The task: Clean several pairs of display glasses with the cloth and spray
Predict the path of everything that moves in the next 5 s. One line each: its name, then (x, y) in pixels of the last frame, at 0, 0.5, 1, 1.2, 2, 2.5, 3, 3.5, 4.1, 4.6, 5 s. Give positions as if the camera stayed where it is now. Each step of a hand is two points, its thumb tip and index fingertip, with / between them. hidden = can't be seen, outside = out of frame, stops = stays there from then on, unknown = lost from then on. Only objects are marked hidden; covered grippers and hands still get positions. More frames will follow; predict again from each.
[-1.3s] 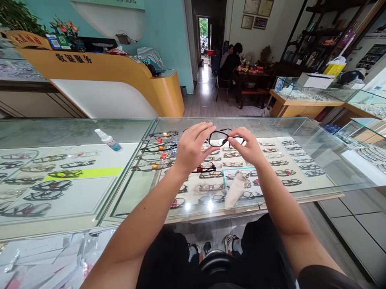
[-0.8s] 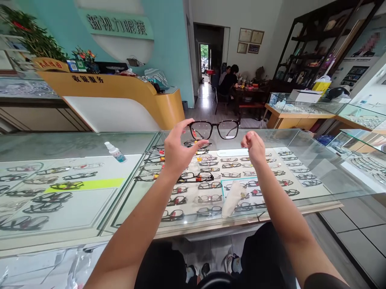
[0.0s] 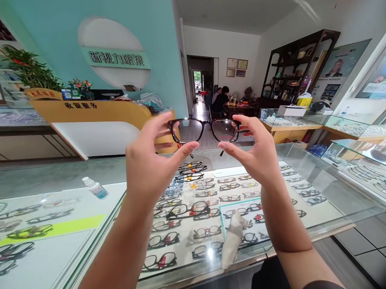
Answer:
left hand: (198, 148)/(173, 113) (201, 148)/(176, 115) (197, 147)/(172, 112) (198, 144)/(172, 113) (200, 141)/(180, 120) (202, 142)/(184, 121) (202, 146)/(170, 111) (208, 150)/(174, 116) (203, 142)/(175, 114) (199, 138)/(183, 119) (199, 138)/(178, 121)
right hand: (218, 145)/(229, 118) (224, 145)/(235, 112) (224, 142)/(232, 116) (225, 143)/(233, 117) (225, 139)/(232, 116) (225, 138)/(235, 113) (224, 139)/(234, 109) (223, 141)/(226, 115) (219, 140)/(226, 120) (220, 137)/(232, 114) (220, 138)/(227, 118)

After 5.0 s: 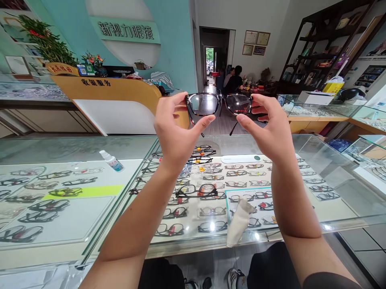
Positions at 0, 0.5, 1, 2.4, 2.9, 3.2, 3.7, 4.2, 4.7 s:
black-framed glasses: (220, 104) (216, 100) (216, 100) (219, 106) (221, 108) (231, 124) (222, 130) (222, 125) (212, 139)
left hand: (213, 117)/(190, 94) (210, 122)/(180, 85) (205, 122)/(184, 84) (209, 124)/(186, 82) (207, 126)/(190, 86) (218, 142)/(208, 99) (222, 148)/(212, 99) (209, 127)/(180, 92) (220, 148)/(217, 149)
right hand: (238, 119)/(247, 96) (237, 116)/(248, 85) (232, 117)/(247, 80) (259, 100)/(253, 100) (259, 101)/(249, 102) (238, 121)/(237, 123) (230, 133)/(231, 133) (226, 126)/(230, 127) (216, 147)/(212, 147)

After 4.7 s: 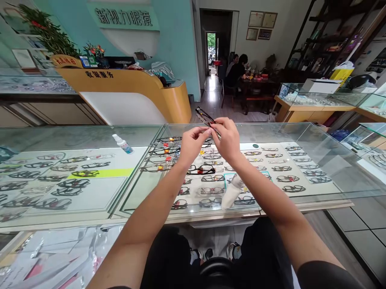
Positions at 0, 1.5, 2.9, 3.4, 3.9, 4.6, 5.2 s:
black-framed glasses: (206, 120) (199, 160) stops
clear-framed glasses: (204, 152) hidden (207, 130) (213, 131) stops
left hand: (214, 129)/(212, 130) (197, 160)/(197, 160) (207, 132)/(206, 133) (211, 136)/(209, 137) (211, 136)/(209, 137) (209, 135)/(205, 138) (209, 133)/(206, 136)
right hand: (211, 128)/(208, 129) (222, 130)/(227, 143) (228, 133)/(233, 132) (216, 140)/(223, 135) (214, 141)/(221, 137) (232, 126)/(238, 126) (215, 134)/(224, 134)

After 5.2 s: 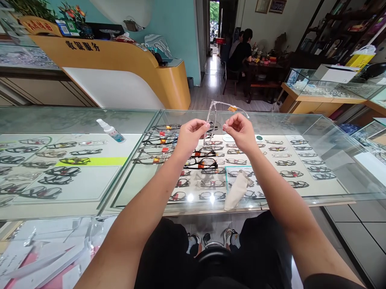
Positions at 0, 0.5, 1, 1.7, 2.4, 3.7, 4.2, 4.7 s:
clear-framed glasses: (216, 120) (224, 124) (219, 121) (215, 117) (223, 119) (239, 108) (230, 116) (222, 119)
small white spray bottle: (111, 131) (111, 131) (111, 131) (111, 131) (111, 131) (115, 116) (193, 119) (191, 129)
left hand: (213, 124)/(208, 127) (221, 130)/(217, 133) (215, 125)/(210, 128) (214, 127)/(208, 128) (182, 108)/(182, 106) (125, 110)/(121, 110) (203, 120)/(200, 120) (181, 108)/(197, 131)
right hand: (221, 126)/(230, 126) (224, 123)/(230, 122) (226, 126)/(234, 121) (213, 135)/(217, 123) (209, 137)/(208, 127) (226, 123)/(224, 116) (226, 124)/(219, 123) (219, 129)/(213, 129)

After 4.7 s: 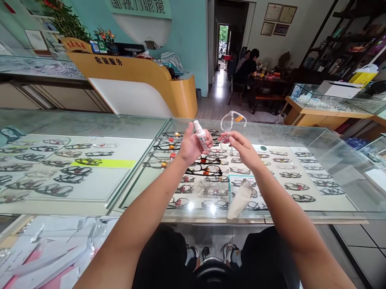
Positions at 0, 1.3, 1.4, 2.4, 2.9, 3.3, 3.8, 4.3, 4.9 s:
clear-framed glasses: (230, 129) (236, 128) (235, 128) (237, 127) (238, 127) (243, 124) (250, 122) stops
small white spray bottle: (201, 136) (213, 146) (213, 146) hidden hidden (124, 142) stops
beige cleaning cloth: (240, 199) (240, 199) (240, 199) (240, 199) (240, 199) (240, 199) (238, 196) (237, 194) (236, 171)
left hand: (195, 118)/(206, 139) (218, 137)/(212, 152) (219, 139)/(212, 153) unknown
right hand: (228, 138)/(221, 137) (235, 132)/(227, 132) (235, 132)/(226, 133) (242, 129)/(233, 129) (242, 129)/(233, 129) (248, 124)/(238, 125) (254, 122)/(243, 122) stops

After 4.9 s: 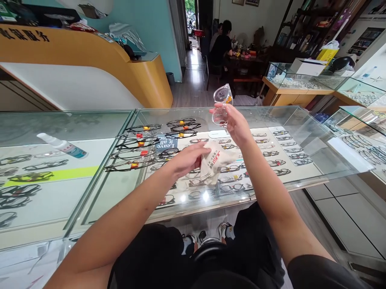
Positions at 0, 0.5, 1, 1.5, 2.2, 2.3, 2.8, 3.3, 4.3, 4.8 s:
clear-framed glasses: (221, 105) (213, 111) (191, 126) (190, 126) (189, 131) (188, 132) (187, 134) (188, 133) (191, 138) (185, 141)
beige cleaning cloth: (214, 161) (185, 130) (180, 126) (182, 126) (183, 129) (183, 130) (181, 129) (180, 130) (182, 130) (178, 131)
left hand: (214, 150)/(211, 148) (179, 124)/(179, 119) (174, 115)/(176, 113) (168, 112)/(184, 112) (182, 124)/(184, 127) (181, 125)/(184, 129) (177, 124)/(186, 131) (188, 130)/(191, 128) (189, 129)/(193, 118) (173, 116)/(183, 125)
right hand: (225, 104)/(215, 107) (217, 111)/(207, 114) (191, 131)/(185, 135) (189, 133)/(182, 136) (187, 139)/(180, 143) (187, 141)/(180, 144) (191, 138)/(182, 144) (189, 139)/(183, 148) (192, 132)/(186, 147) (185, 139)/(180, 154)

